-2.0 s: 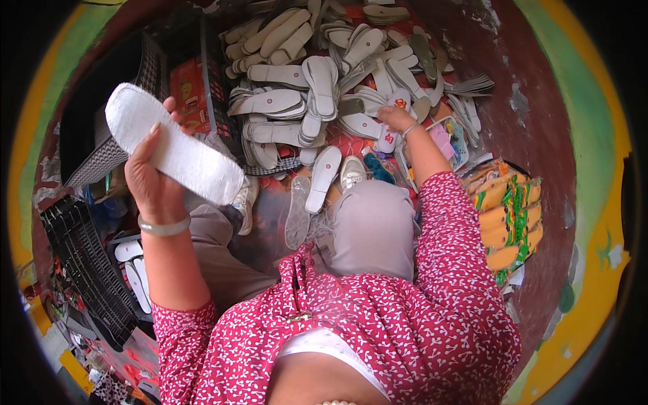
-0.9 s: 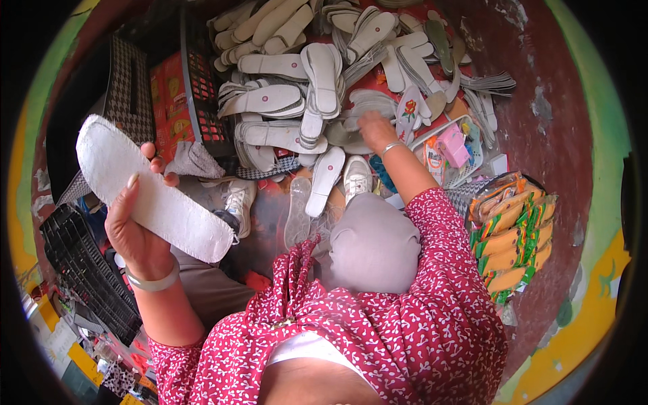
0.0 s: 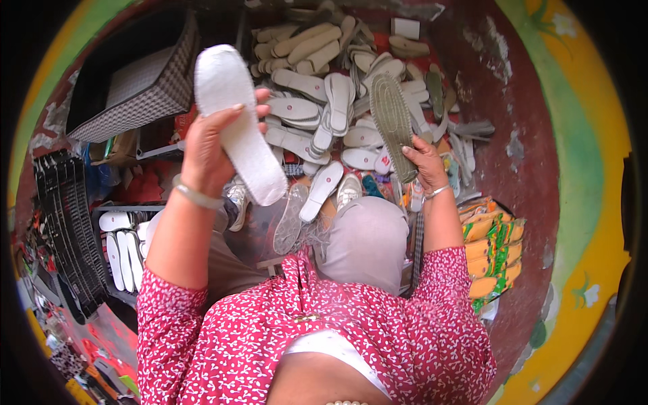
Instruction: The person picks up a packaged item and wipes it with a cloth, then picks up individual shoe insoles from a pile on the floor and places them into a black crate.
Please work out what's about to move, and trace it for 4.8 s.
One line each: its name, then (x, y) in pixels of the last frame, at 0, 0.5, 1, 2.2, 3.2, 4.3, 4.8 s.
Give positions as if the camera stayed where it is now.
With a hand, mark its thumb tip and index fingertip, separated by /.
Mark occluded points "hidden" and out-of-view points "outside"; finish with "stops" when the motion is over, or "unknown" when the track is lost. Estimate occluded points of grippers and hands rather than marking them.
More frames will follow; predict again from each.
white felt insole: (239, 127) (247, 107) (226, 107) (231, 113) (224, 123) (225, 130) (254, 115)
olive green insole: (393, 124) (266, 57) (241, 69) hidden hidden hidden hidden
flower-embroidered insole: (385, 159) (385, 159) (385, 159) (385, 159) (396, 143) hidden hidden
left hand: (241, 107)/(250, 86) (205, 73)/(256, 58) (193, 74)/(225, 49) (207, 76)/(208, 63) (214, 102)/(221, 82) (221, 110)/(226, 97) (252, 95)/(250, 89)
right hand: (402, 149)/(397, 137) (315, 89)/(307, 58) (274, 124)/(273, 71) (259, 106)/(258, 100) (375, 156)/(386, 157) (403, 150)/(415, 149) (390, 125)/(407, 129)

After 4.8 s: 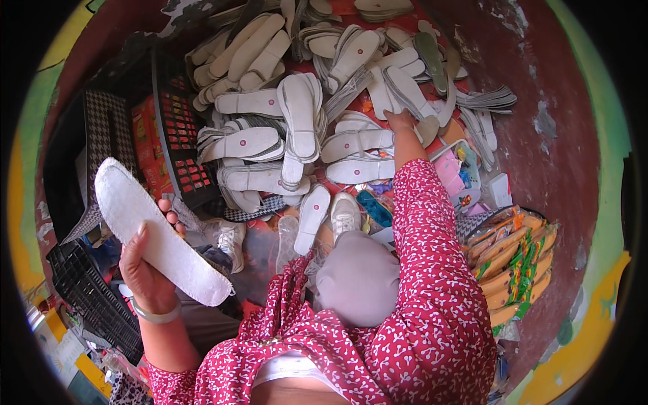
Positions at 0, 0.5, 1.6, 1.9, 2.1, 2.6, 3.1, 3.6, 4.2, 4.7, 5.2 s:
white felt insole: (160, 238) (161, 248) (155, 252) (158, 263) (157, 265) (161, 246) (164, 258) (159, 268) (161, 268) (169, 258) (281, 307)
plain white insole: (380, 94) (360, 128) (338, 181) stops
red insoles in orange plastic packet: hidden hidden (374, 110) (366, 146) (342, 168) (342, 163) (342, 163) (342, 163) (363, 158) (351, 209) (338, 299)
plain white insole: hidden (400, 113) (400, 113) (400, 113) (400, 113) (400, 113) (387, 145) (406, 136) (403, 145) hidden hidden
left hand: (143, 227)/(150, 197) (144, 240)/(151, 207) (136, 245)/(144, 212) (141, 257)/(149, 222) (139, 259)/(146, 223) (144, 241)/(150, 208) (146, 253)/(153, 217) (143, 261)/(149, 227) (147, 263)/(155, 226) (159, 254)/(165, 219) (277, 311)/(289, 288)
right hand: (384, 112)/(406, 111) (357, 151)/(359, 146) (377, 122)/(379, 121) (377, 176)/(378, 167) (377, 184)/(375, 179) (399, 131)/(413, 130) (393, 165)/(401, 158) (406, 155)/(418, 144) (363, 162)/(363, 153) (365, 211)/(359, 173) (327, 305)/(321, 288)

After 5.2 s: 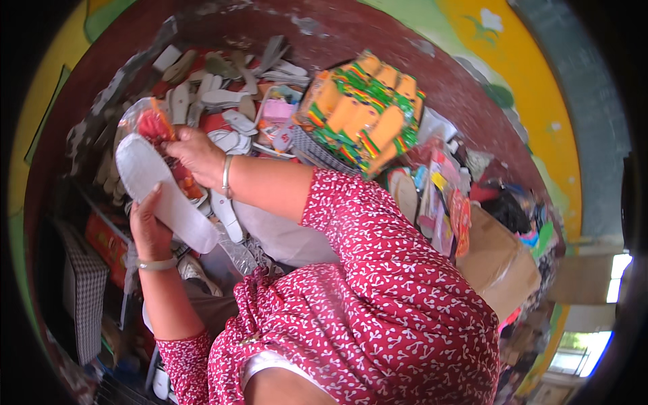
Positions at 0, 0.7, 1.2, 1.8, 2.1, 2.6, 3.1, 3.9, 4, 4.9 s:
white felt insole: (165, 194) (178, 204) (147, 229) (129, 242) (127, 246) (102, 290) (183, 372) outside outside (196, 387)
red insoles in orange plastic packet: (160, 137) (217, 157) (149, 175) (186, 150) (172, 175) (159, 179) (168, 178) (169, 181) (169, 181) (167, 191)
left hand: (158, 189)/(162, 178) (187, 199)/(189, 191) (144, 224)/(146, 213) (121, 242)/(117, 238) (126, 249)/(119, 246) (102, 295)/(93, 285) (174, 378)/(167, 371) outside outside (188, 393)/(181, 388)
right hand: (161, 146)/(154, 140) (234, 117)/(229, 111) (206, 131)/(202, 132) (186, 126)/(178, 133) (170, 156)/(167, 161) (156, 162)/(154, 160) (164, 164)/(161, 162) (163, 169)/(161, 167) (163, 170)/(160, 168) (162, 182)/(163, 180)

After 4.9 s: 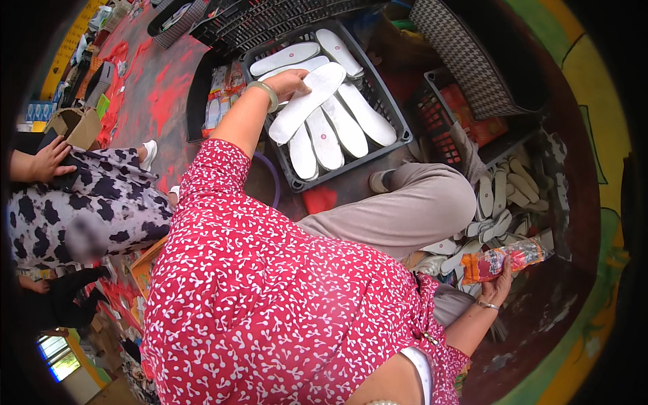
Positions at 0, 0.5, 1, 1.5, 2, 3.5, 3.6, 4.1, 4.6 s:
white felt insole: (307, 102) (326, 87) (318, 78) (262, 42) (365, 101) (363, 113) stops
left hand: (310, 90)/(318, 82) (326, 73)/(331, 66) (306, 72)/(305, 68) (260, 45)/(257, 37) (357, 114)/(373, 104) (371, 106)/(356, 87) (368, 104)/(347, 83) (366, 109)/(342, 88) (341, 103)/(322, 84)

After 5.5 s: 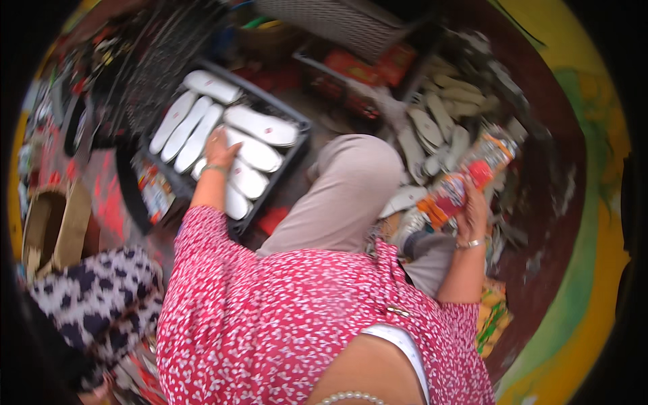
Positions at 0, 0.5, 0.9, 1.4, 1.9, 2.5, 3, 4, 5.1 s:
red insoles in orange plastic packet: (466, 180) (476, 171) (457, 172) (438, 104) (456, 187) (384, 60) (328, 69) (371, 89) (435, 178)
grey cloth: (389, 104) (389, 104) (389, 104) hidden hidden hidden hidden (412, 94) (493, 154)
left hand: (239, 142)/(222, 126) (444, 146)/(444, 128) (474, 157)/(477, 161) (446, 75)/(455, 81) (471, 123)/(484, 142) (396, 63)/(401, 56) (333, 61)/(350, 53) (364, 88)/(380, 81) (438, 137)/(463, 151)
right hand: (468, 178)/(462, 170) (471, 180)/(465, 169) (448, 208)/(440, 195) (418, 249)/(413, 255) (466, 209)/(458, 210) (501, 401)/(505, 401) (495, 296)/(497, 290) (434, 87)/(429, 84) (523, 169)/(526, 146)

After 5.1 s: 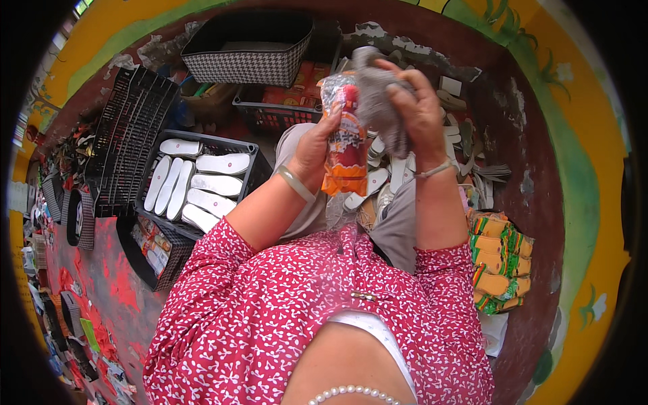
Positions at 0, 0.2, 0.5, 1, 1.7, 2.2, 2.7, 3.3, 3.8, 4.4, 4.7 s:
red insoles in orange plastic packet: (345, 137) (329, 107) (322, 108) (307, 103) (326, 104) (379, 169) (327, 148) (353, 171) (353, 176) (352, 182) (342, 199)
grey cloth: (380, 98) (328, 129) (311, 154) (416, 144) (369, 173) (409, 176) (500, 164) (409, 166) (394, 179) (412, 157) (383, 178)
left hand: (330, 109)/(357, 109) (321, 105)/(347, 99) (318, 111)/(347, 105) (298, 91)/(317, 81) (340, 118)/(333, 94) (378, 185)/(398, 136) (351, 145)/(352, 126) (367, 157)/(371, 143) (375, 160)/(379, 143) (371, 157)/(379, 152) (376, 174)/(375, 164)
right hand: (394, 90)/(388, 76) (343, 128)/(333, 102) (330, 167)/(328, 147) (434, 138)/(414, 122) (366, 157)/(360, 148) (401, 172)/(396, 157) (506, 147)/(495, 136) (416, 150)/(416, 137) (398, 157)/(395, 139) (427, 144)/(412, 129) (384, 151)/(378, 144)

